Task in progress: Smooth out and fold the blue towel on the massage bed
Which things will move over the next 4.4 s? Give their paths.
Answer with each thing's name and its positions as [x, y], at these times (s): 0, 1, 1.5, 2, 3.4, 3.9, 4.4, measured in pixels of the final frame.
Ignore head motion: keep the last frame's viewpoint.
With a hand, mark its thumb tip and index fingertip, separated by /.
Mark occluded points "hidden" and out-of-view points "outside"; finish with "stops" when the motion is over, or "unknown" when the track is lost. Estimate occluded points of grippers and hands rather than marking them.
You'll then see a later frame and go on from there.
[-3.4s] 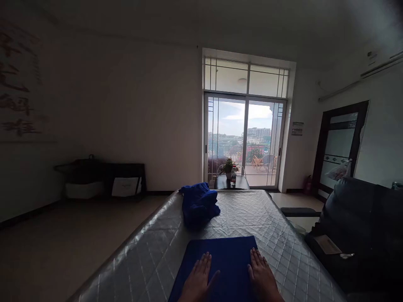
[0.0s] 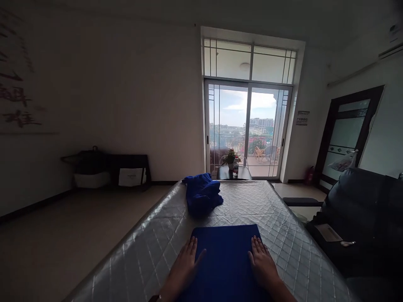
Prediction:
folded blue towel: [225, 261] [223, 254] [226, 253] [225, 251] [226, 253] stops
left hand: [203, 253]/[201, 240] [203, 251]/[196, 240] [211, 247]/[206, 237] unknown
right hand: [250, 253]/[252, 239] [248, 236]/[250, 226] [250, 236]/[251, 226] [249, 236]/[250, 226] [249, 239]/[251, 228] [252, 242]/[251, 230] [249, 240]/[251, 229]

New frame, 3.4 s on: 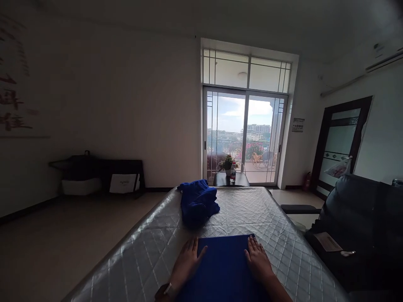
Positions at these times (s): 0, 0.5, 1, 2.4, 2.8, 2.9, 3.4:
left hand: [204, 248]/[200, 239] [252, 255]/[245, 243] [205, 252]/[203, 243] [198, 253]/[194, 244] [245, 264]/[242, 250] [253, 269]/[252, 253] unknown
right hand: [246, 251]/[249, 239] [249, 254]/[248, 240] [247, 252]/[248, 240] [247, 262]/[249, 248] [248, 264]/[249, 249] [249, 266]/[247, 251] [249, 263]/[250, 248]

